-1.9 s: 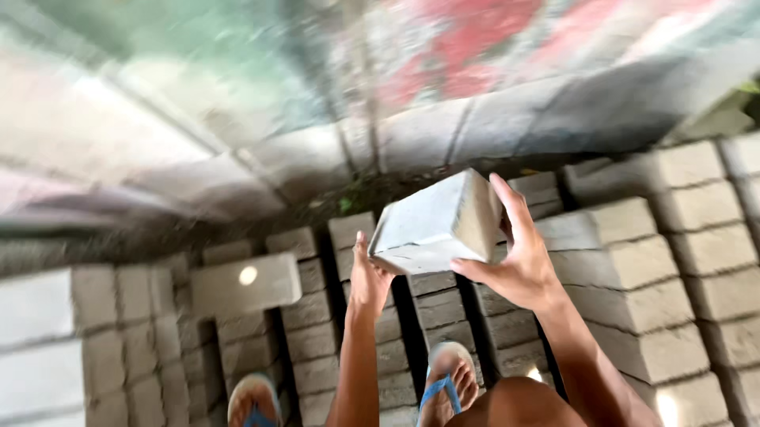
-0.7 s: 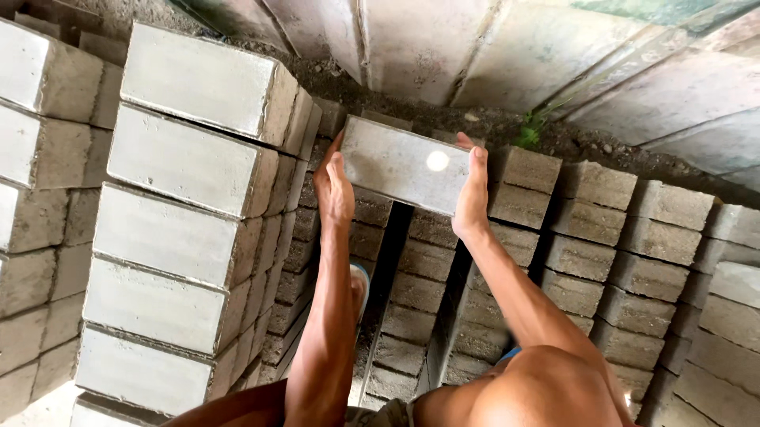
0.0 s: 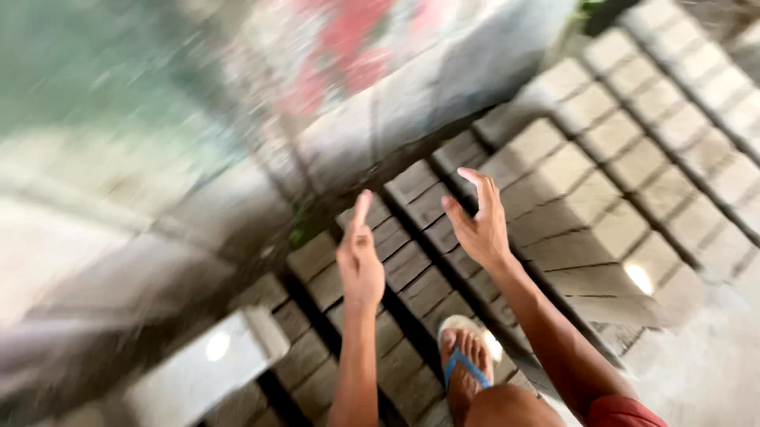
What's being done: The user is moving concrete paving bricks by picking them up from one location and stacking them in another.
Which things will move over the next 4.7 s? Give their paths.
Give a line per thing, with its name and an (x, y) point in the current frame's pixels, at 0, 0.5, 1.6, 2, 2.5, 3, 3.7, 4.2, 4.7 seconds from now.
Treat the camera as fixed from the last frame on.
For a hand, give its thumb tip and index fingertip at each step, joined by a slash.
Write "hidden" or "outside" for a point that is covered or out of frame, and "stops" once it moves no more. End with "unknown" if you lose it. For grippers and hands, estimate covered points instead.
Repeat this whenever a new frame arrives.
gray concrete brick: (526, 152) (563, 134) (438, 169) (293, 293) (133, 420) (150, 391) (173, 386) stops
gray concrete brick: (558, 173) (558, 173) (558, 173) (558, 173) (558, 173) (558, 173) (558, 173) (570, 170) (535, 157)
left hand: (352, 226)/(360, 191) (500, 146)/(491, 139) (366, 206)/(370, 209) (238, 330)/(237, 302) outside outside/(98, 417) (417, 225)/(422, 195) (542, 161)/(531, 154) (522, 145)/(508, 145)
right hand: (448, 196)/(462, 169) (513, 173)/(552, 129) (447, 202)/(462, 122) (361, 226)/(333, 221) (207, 319)/(180, 318) (208, 315)/(197, 308) (498, 213)/(507, 185) (538, 197)/(579, 148) (503, 177)/(533, 137)

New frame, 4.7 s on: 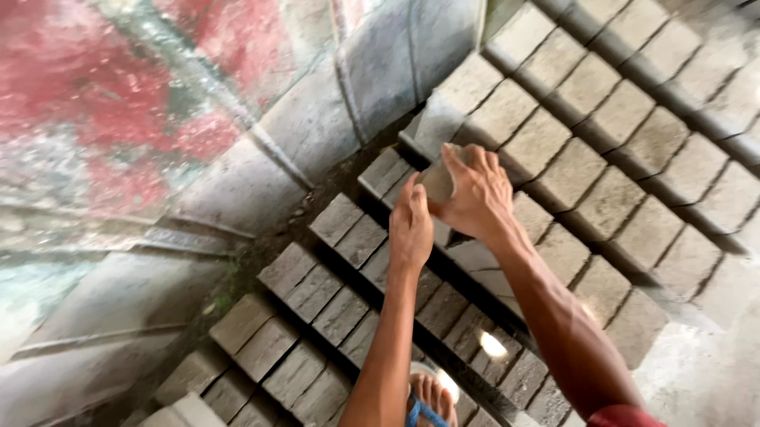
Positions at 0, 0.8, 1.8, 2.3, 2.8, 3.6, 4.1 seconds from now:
gray concrete brick: (441, 192) (290, 318) (246, 347) stops
gray concrete brick: (526, 219) (526, 219) (526, 219) (526, 219) (526, 219) (497, 223) (465, 211)
left hand: (415, 188)/(414, 176) (225, 361)/(253, 337) (225, 411)/(206, 390) (208, 405)/(187, 371) (462, 248)/(466, 214) (478, 235)/(478, 214) (437, 238)/(434, 216)
right hand: (416, 213)/(448, 155) (315, 315)/(303, 244) (257, 295)/(240, 289) (286, 287)/(266, 273) (508, 244)/(528, 214) (474, 256)/(510, 188) (454, 246)/(476, 182)

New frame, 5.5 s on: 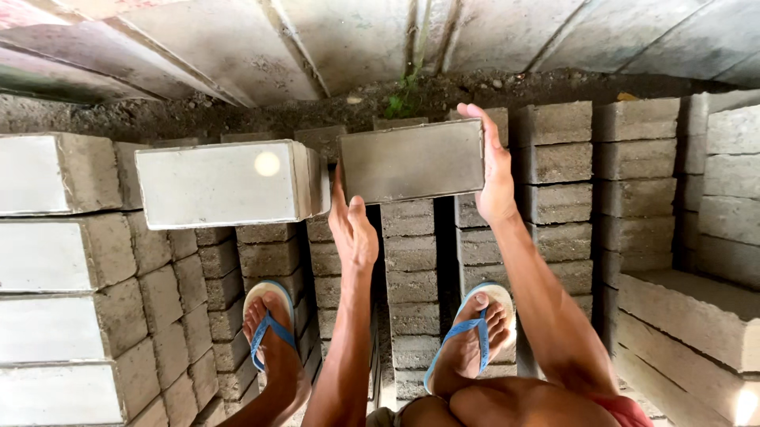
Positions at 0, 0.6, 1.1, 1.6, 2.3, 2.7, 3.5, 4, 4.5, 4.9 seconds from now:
gray concrete brick: (412, 161) (387, 151) (387, 151) (387, 151) (387, 151) hidden hidden hidden hidden hidden
gray concrete brick: (695, 311) (695, 311) (656, 288) (666, 272) (574, 170) (422, 152) (414, 155) stops
gray concrete brick: (691, 363) (691, 363) (691, 363) (691, 363) (691, 363) (691, 363) (691, 363) (691, 363) (663, 344) (668, 318)
left hand: (351, 200)/(336, 166) (679, 237)/(688, 199) outside (674, 227)/(665, 222) (465, 169)/(470, 136) (344, 208)/(323, 153) (581, 223)/(551, 134) outside (755, 325)/outside (644, 278)/(638, 271)
right hand: (496, 137)/(468, 106) (735, 259)/outside (697, 319)/outside (703, 311)/outside outside/(748, 125) (542, 145)/(495, 89) (720, 208)/(713, 125) (729, 382)/outside (694, 388)/outside (687, 361)/outside

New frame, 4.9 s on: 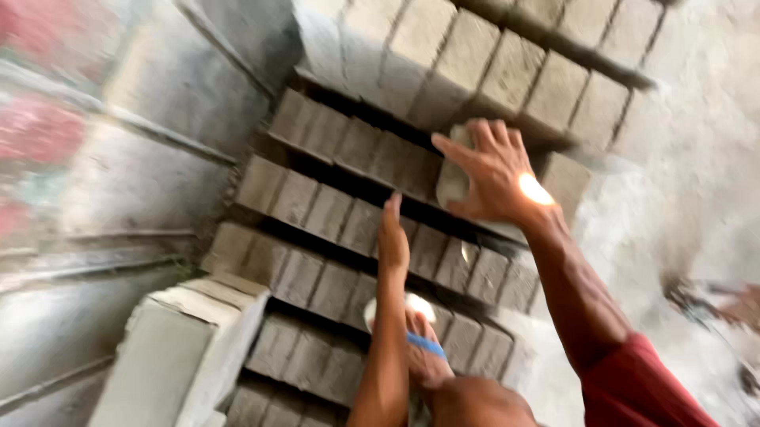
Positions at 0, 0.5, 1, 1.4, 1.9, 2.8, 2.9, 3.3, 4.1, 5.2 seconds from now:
gray concrete brick: (461, 176) (346, 252) (284, 365) (275, 396) (270, 400) (283, 384) (283, 386) (285, 381) outside outside
left hand: (387, 203)/(396, 190) (262, 312)/(286, 286) outside/(237, 414) outside outside outside outside outside outside outside
right hand: (456, 216)/(445, 146) (361, 315)/(314, 222) (275, 334)/(257, 313) (259, 359)/(255, 356) (262, 362)/(249, 340) (288, 348)/(289, 316) (297, 355)/(298, 320) (281, 344)/(284, 322) outside outside/(366, 408)

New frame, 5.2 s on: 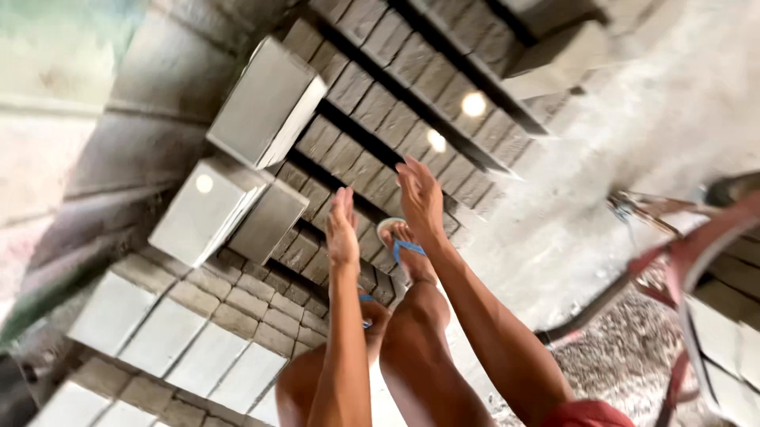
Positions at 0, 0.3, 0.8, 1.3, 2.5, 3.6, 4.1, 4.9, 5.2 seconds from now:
gray concrete brick: (558, 62) (558, 62) (558, 62) (536, 68) (337, 216) (251, 225) stops
left hand: (330, 202)/(341, 186) (447, 164)/(452, 153) (543, 83)/(531, 100) (538, 55)/(527, 76) (293, 264)/(290, 246) (234, 328)/(244, 296) (280, 392)/(302, 349) outside outside
right hand: (402, 172)/(404, 156) (532, 174)/(538, 169) (598, 78)/(613, 73) (546, 45)/(574, 40) (342, 158)/(331, 163) (261, 225)/(279, 212) (330, 341)/(332, 311) outside outside

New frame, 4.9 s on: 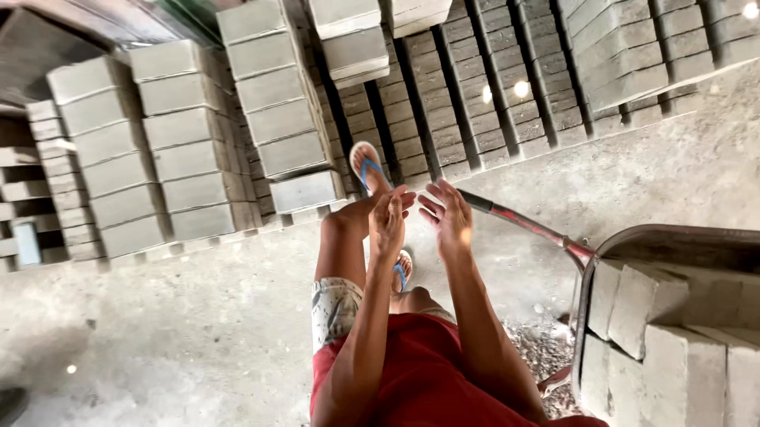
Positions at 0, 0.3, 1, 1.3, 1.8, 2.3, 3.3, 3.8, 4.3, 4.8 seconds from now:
gray concrete brick: (629, 88) (629, 88) (629, 88) (629, 88) (629, 88) (629, 88) (648, 92) (641, 107) (551, 127) (430, 121)
left hand: (394, 197)/(406, 189) (409, 217)/(422, 209) (481, 232)/(493, 230) (483, 232)/(494, 227) (574, 172)/(572, 170) (646, 99)/(633, 106) (643, 100)/(614, 104) (623, 117)/(594, 119) (498, 98)/(485, 107) (389, 114)/(395, 121)
right hand: (444, 190)/(440, 181) (468, 222)/(460, 207) (546, 286)/(541, 268) (542, 285)/(541, 269) (650, 212)/(643, 203) (698, 113)/(680, 115) (671, 85)/(671, 89) (641, 106)/(660, 118) (579, 117)/(592, 113) (450, 90)/(463, 87)

